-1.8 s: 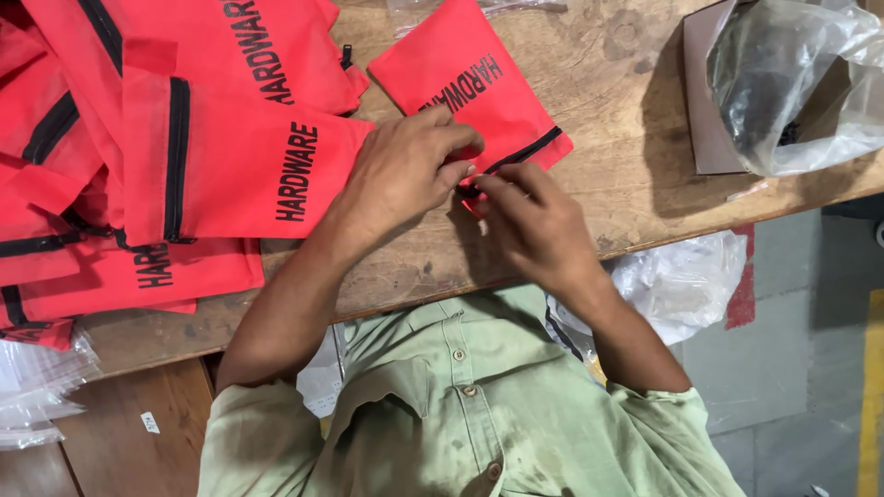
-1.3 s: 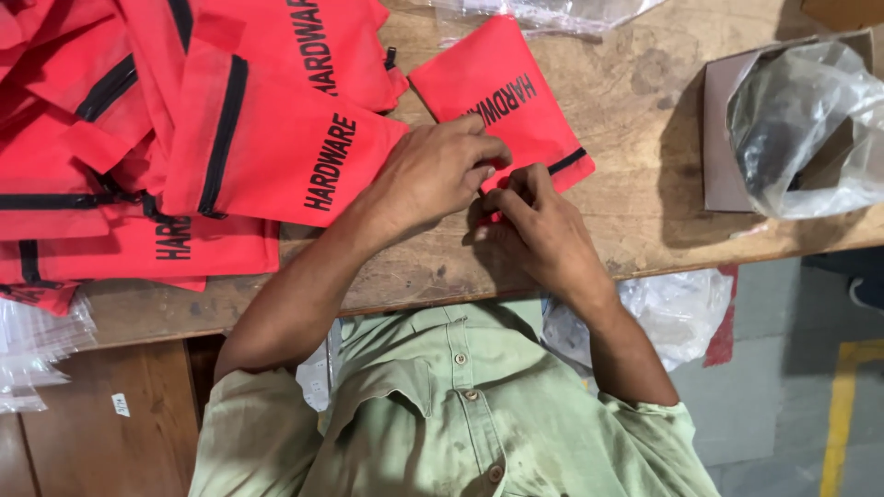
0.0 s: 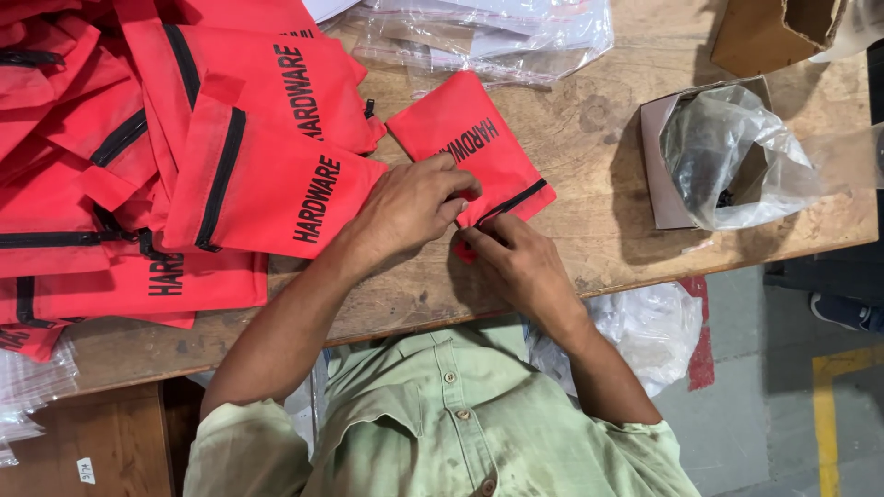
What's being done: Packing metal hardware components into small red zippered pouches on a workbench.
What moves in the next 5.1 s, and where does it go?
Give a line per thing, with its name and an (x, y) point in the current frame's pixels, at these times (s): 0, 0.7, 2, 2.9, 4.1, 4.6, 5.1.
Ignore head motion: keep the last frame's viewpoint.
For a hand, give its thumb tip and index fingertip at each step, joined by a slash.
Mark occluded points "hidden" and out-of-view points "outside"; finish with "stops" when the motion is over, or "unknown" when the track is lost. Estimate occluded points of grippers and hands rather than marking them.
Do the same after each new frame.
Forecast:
red zippered HARDWARE pouch: (470, 152) (467, 148) (595, 55) (211, 46) stops
left hand: (460, 203)/(470, 191) (468, 204)/(477, 185) (490, 267)/(516, 257) (483, 239)/(508, 217) (483, 253)/(481, 243) (482, 248)/(483, 238) (487, 259)/(493, 243)
right hand: (480, 259)/(463, 231) (491, 228)/(490, 215) (556, 94)/(545, 118) (363, 185)/(349, 156) unknown

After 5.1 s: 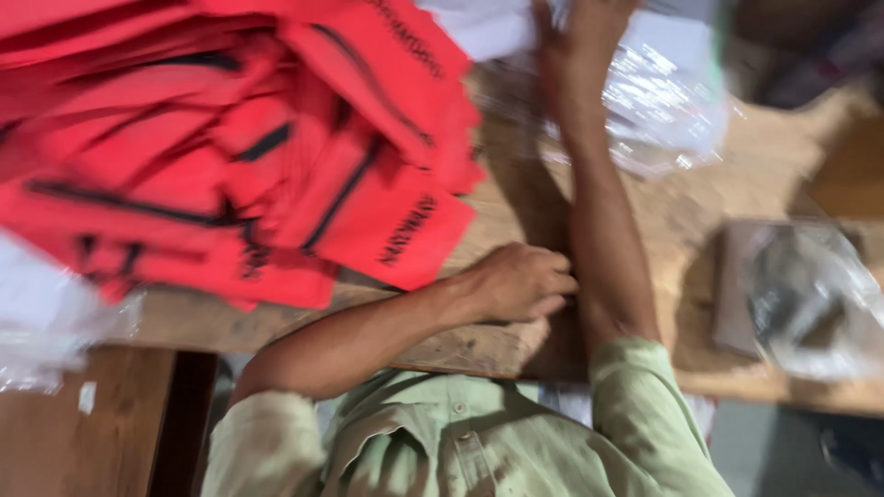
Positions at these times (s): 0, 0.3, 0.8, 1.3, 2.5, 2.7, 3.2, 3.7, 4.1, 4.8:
red zippered HARDWARE pouch: (383, 72) (383, 72) (383, 72) (383, 72) (556, 120) (559, 96) (509, 30) (507, 43) (499, 59) (500, 63)
left hand: (557, 302)/(566, 289) (562, 308)/(576, 292) (570, 284)/(578, 274) (557, 319)/(562, 304) (603, 280)/(525, 135) (563, 204)/(534, 132) (505, 152)/(502, 140) (496, 152)/(486, 166) (519, 159)/(511, 153) (505, 163)/(511, 152)

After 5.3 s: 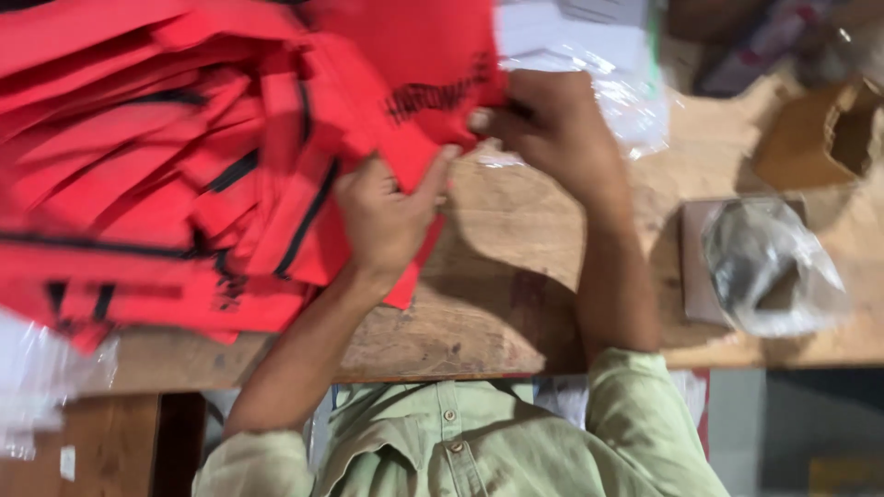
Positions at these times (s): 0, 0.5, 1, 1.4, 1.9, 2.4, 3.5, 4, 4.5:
red zippered HARDWARE pouch: (414, 66) (344, 60) (499, 180) (411, 93) (439, 89) (614, 12) (346, 116) (350, 89) (350, 89)
left hand: (448, 151)/(433, 161) (419, 153)/(383, 135) (422, 154)/(394, 127) (445, 166)/(411, 137) (469, 193)/(448, 151) (518, 293)/(556, 280) (513, 307)/(527, 299) (514, 306)/(551, 290) (529, 304)/(550, 290)
right hand: (479, 119)/(485, 113) (476, 151)/(464, 121) (482, 135)/(479, 112) (497, 134)/(486, 125) (529, 134)/(517, 137) (662, 56)/(641, 74) (391, 125)/(405, 97) (587, 38)/(597, 70) (812, 141)/(821, 130)

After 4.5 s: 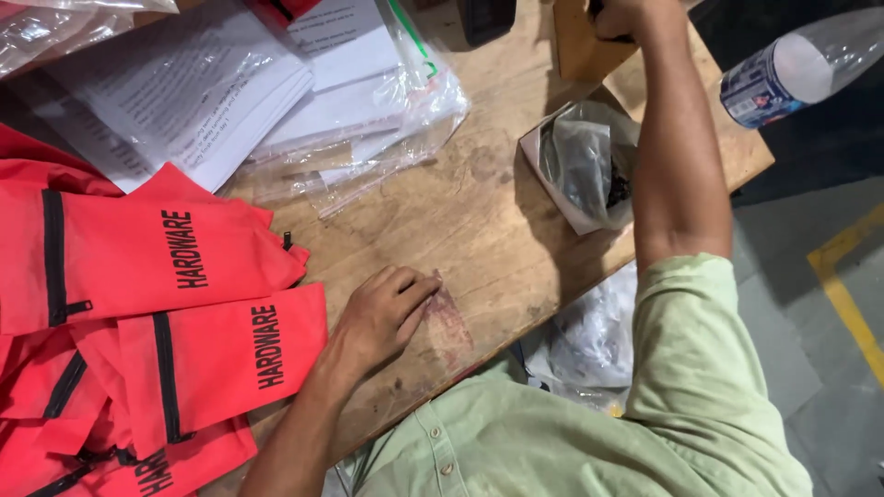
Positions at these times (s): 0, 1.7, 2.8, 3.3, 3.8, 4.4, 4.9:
red zippered HARDWARE pouch: (285, 8) hidden hidden (334, 2) (339, 175) (352, 176) (362, 183)
left hand: (424, 304)/(434, 282) (417, 288)/(427, 266) (418, 289)/(422, 272) (411, 293)/(418, 277) (396, 249)/(389, 217) (375, 220)/(367, 217) (383, 227)/(373, 224)
right hand: (603, 21)/(606, 7) (514, 54)/(509, 53) unknown

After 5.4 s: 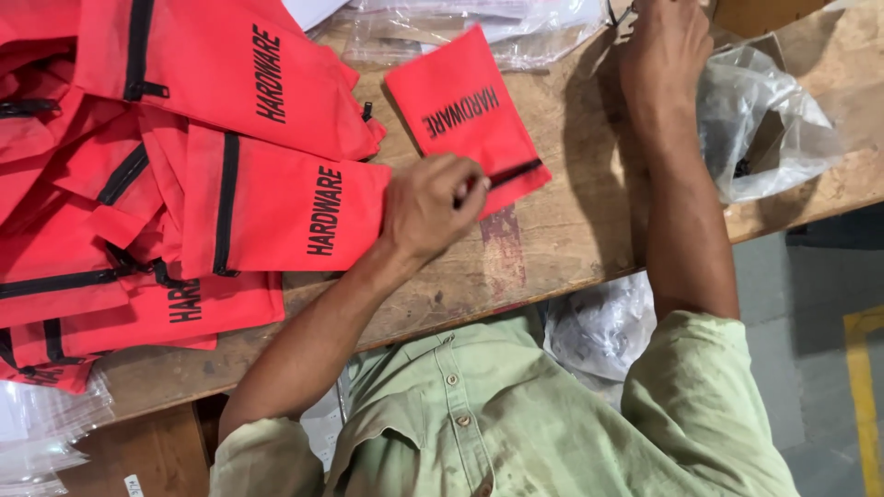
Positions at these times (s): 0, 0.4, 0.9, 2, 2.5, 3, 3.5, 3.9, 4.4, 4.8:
red zippered HARDWARE pouch: (464, 121) (507, 155) (510, 155) (518, 162) (500, 148) stops
left hand: (480, 174)/(470, 176) (497, 224)/(496, 205) (480, 242)/(499, 217) (483, 256)/(481, 247) (469, 214)/(467, 198) outside outside outside outside outside
right hand: (655, 22)/(647, 2) (432, 14)/outside outside outside outside outside outside outside outside outside

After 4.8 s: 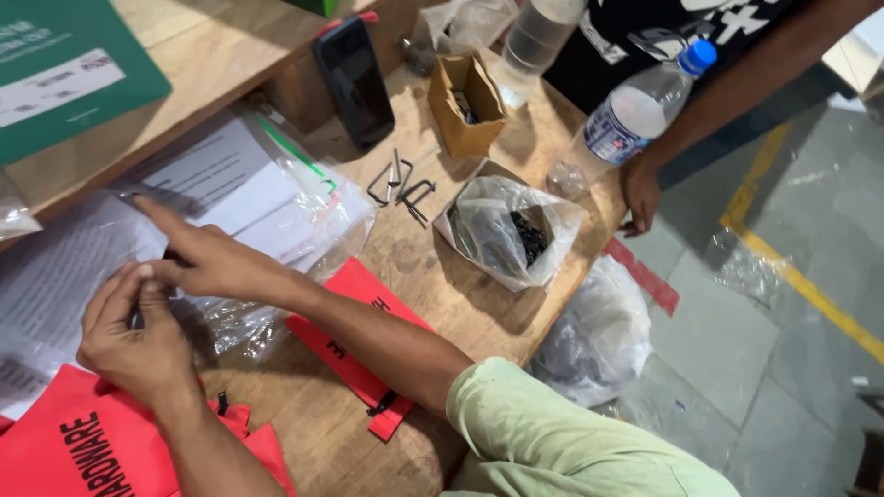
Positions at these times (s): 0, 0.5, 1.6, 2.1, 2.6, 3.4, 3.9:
small clear bag with folded paper: (135, 235) (170, 234) (161, 212) (149, 219) (136, 196) (119, 217) (108, 228)
left hand: (157, 277)/(144, 268) (191, 284)/(176, 266) (155, 262)/(158, 246) (146, 266)/(134, 248) (143, 256)/(103, 243) (105, 280)/(72, 257) (107, 282)/(80, 258)
right hand: (145, 270)/(138, 188) (549, 306)/(471, 304) (559, 262)/(548, 273) (625, 295)/(618, 306) (707, 481)/(705, 479) (170, 339)/(139, 331) (139, 287)/(119, 250)

